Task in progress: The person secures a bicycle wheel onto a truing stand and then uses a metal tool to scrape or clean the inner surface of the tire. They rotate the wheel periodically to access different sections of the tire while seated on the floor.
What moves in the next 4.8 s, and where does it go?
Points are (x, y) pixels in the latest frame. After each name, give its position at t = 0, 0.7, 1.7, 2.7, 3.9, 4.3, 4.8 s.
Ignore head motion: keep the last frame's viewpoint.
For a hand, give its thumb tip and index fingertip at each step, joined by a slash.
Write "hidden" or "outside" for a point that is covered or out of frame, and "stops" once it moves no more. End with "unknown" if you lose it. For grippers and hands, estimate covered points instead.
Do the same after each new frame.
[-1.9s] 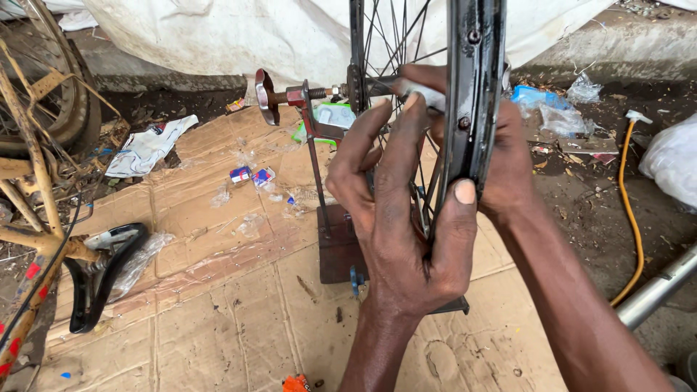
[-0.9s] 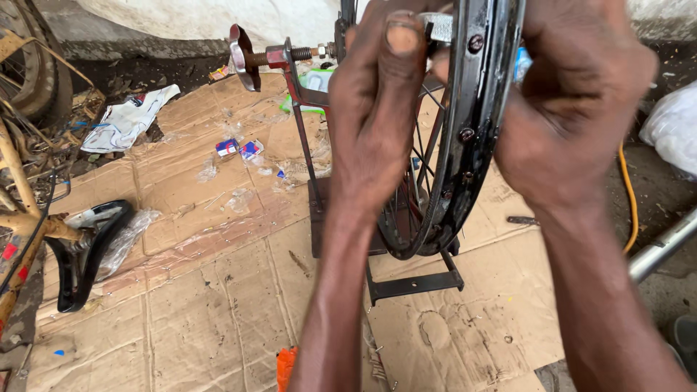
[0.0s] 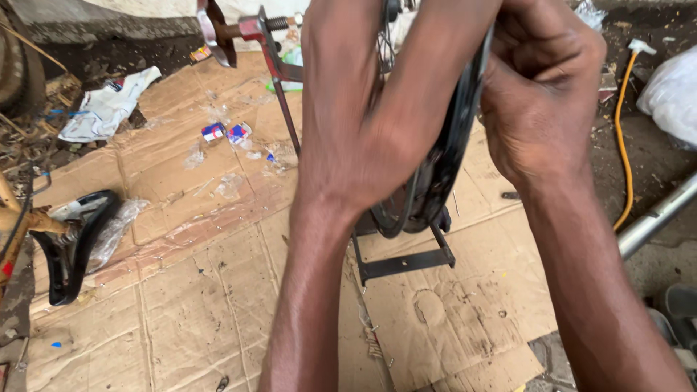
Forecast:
black spoked bicycle wheel: (449, 131) (416, 105) (427, 98) (426, 102) (387, 99) (442, 72) (390, 96)
round silver spoke wrench: hidden (480, 160) (459, 185) (460, 187) (458, 191) (465, 191) (464, 213)
left hand: (470, 3)/outside (337, 161)/(350, 150) (432, 163)/(402, 185) (433, 181)/(411, 192) (398, 165)/(398, 170) (425, 129)/(410, 77) (314, 137)/(338, 145)
right hand: (457, 50)/(472, 10) (473, 181)/(480, 143) (453, 204)/(453, 172) (456, 204)/(456, 174) (454, 207)/(455, 181) (461, 206)/(458, 182) (477, 202)/(448, 195)

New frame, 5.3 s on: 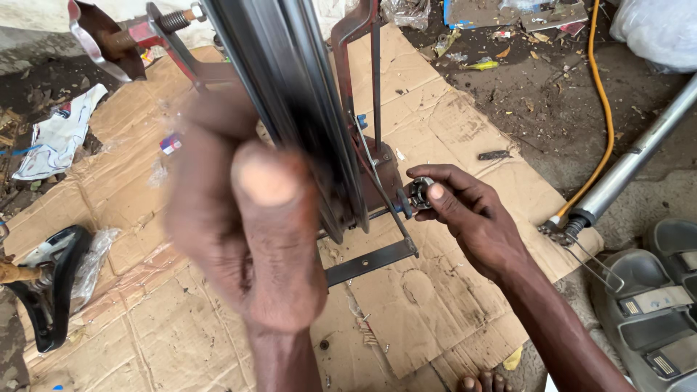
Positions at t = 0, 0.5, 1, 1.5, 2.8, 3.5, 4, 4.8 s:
black spoked bicycle wheel: (296, 98) (294, 103) (290, 99) (298, 104) (283, 86) (268, 77) (281, 78) (355, 130)
round silver spoke wrench: (421, 193) (426, 190) (426, 191) (424, 194) (420, 167) (392, 157) (374, 145) hidden
left hand: (135, 71)/(211, 124) (242, 207)/(279, 183) (342, 188)/(316, 202) (347, 220)/(341, 215) (342, 236)/(312, 207) (341, 246)/(320, 225) (334, 229)/(321, 204) (173, 24)/(203, 24)
right hand: (429, 188)/(411, 177) (435, 185)/(417, 174) (434, 186)/(418, 175) (432, 188)/(415, 178) (420, 190)/(417, 152) (385, 191)/(397, 130) (366, 178)/(369, 110) outside

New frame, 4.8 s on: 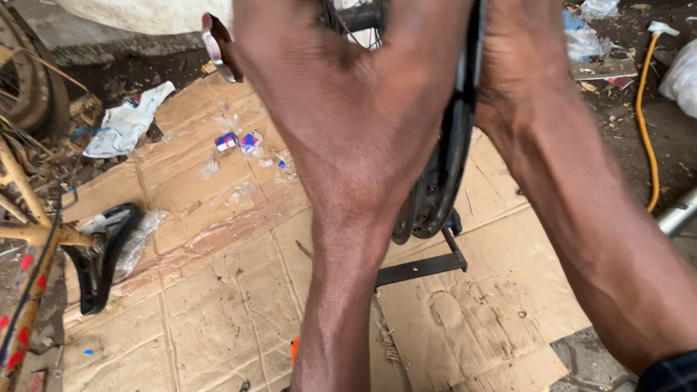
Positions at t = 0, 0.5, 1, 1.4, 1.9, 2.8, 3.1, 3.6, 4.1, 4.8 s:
black spoked bicycle wheel: (452, 131) (454, 115) (424, 90) (409, 77) (415, 75) (452, 118) (443, 93) (434, 100) (417, 103) (420, 81)
round silver spoke wrench: hidden hidden hidden hidden hidden outside (389, 7) outside (414, 14) outside
left hand: (354, 21)/(361, 26) outside/(388, 7) outside/(416, 9) (421, 156)/(414, 120) (441, 136)/(420, 100) (364, 37)/(357, 3) (352, 44)/(365, 10) outside/(409, 26) outside (371, 152)/(355, 161)
right hand: (443, 8)/(445, 10) (468, 14)/(479, 25) (484, 0)/(504, 31) outside outside (428, 1)/(444, 1) (419, 14)/outside (468, 3)/outside (407, 50)/outside (411, 22)/outside

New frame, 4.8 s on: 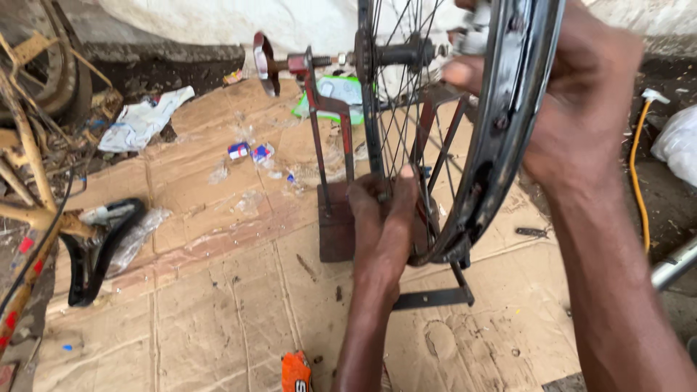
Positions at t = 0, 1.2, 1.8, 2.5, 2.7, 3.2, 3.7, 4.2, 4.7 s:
black spoked bicycle wheel: (463, 114) (463, 126) (491, 122) (477, 131) (473, 126) (475, 97) (477, 80) (466, 90) (464, 143)
round silver spoke wrench: (470, 38) (458, 91) (483, 39) (475, 54) (466, 76) hidden hidden hidden hidden
left hand: (403, 173)/(382, 179) (418, 164)/(387, 159) (472, 78)/(476, 42) (444, 46)/(459, 108) (460, 26)/(485, 81) (457, 166)/(449, 101) (509, 59)/(500, 34) (498, 58)/(492, 90) (423, 35)/(452, 77)
right hand: (470, 63)/(493, 35) (458, 88)/(485, 61) (536, 43)/(535, 28) (510, 71)/(521, 69) (468, 96)/(500, 85) (481, 64)/(505, 48) (463, 68)/(472, 59) (464, 74)/(471, 70) (514, 72)/(520, 75)

